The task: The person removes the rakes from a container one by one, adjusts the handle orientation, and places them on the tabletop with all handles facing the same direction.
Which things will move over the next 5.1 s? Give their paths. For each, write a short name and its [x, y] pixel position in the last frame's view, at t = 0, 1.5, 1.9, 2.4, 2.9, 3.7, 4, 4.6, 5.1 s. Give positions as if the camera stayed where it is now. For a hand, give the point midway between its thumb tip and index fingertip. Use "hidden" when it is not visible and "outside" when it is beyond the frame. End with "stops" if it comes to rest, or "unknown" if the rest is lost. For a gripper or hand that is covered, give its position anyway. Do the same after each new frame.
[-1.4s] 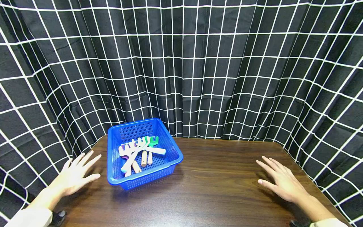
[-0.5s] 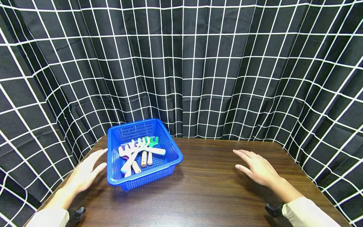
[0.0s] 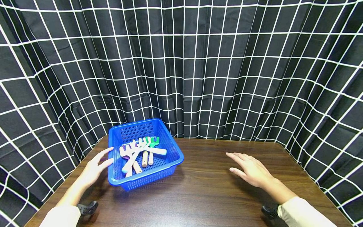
right hand: [232, 161] [197, 154] [188, 148] [175, 141] [160, 144] [154, 144] [153, 149] [152, 156] [151, 157]

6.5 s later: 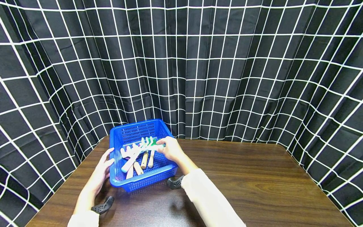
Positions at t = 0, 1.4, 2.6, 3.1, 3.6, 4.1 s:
pale mint-blue hand rake: [150, 148] [153, 141] [168, 131] [178, 128] [187, 131] [193, 140]
pale blue hand rake: [136, 154] [137, 150] [144, 156] stops
right hand: [160, 146] [164, 140] [180, 132] [192, 130] [200, 135] [205, 142]

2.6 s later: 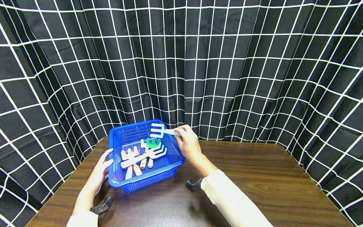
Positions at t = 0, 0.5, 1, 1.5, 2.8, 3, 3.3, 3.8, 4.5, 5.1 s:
pale mint-blue hand rake: [167, 132] [175, 129] [184, 132] [191, 141] [190, 148] stops
right hand: [179, 132] [190, 131] [199, 135] [204, 142] [202, 154] [201, 157] [201, 159] [201, 160] [201, 155] [199, 146]

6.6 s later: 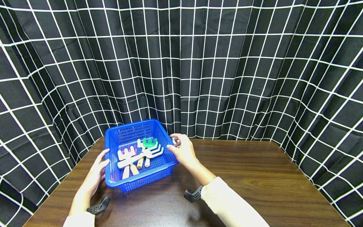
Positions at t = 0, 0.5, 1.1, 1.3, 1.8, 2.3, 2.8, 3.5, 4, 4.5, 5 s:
right hand: [173, 141] [164, 145] [155, 149] [151, 149] [145, 149] [139, 155] [137, 156] [134, 162] stops

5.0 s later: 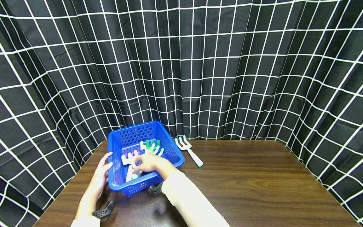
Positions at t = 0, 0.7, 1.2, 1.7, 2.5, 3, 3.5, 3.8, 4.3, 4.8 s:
pale blue hand rake: [147, 160] [147, 157] [147, 154] [146, 149] [146, 149] [148, 153] [149, 150] [154, 147] [161, 143] [170, 142]
right hand: [138, 167] [139, 161] [146, 160] [149, 149] [146, 146] [153, 151] [157, 147] [163, 144] [174, 141] [185, 142]

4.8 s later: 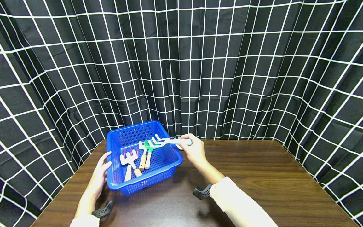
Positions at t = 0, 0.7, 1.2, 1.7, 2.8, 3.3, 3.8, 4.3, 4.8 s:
pale blue hand rake: [169, 141] [185, 142] [196, 143] [205, 145] [206, 148] stops
right hand: [183, 141] [201, 144] [213, 146] [220, 147] [218, 151] [217, 153] [215, 154] [215, 154] [219, 150]

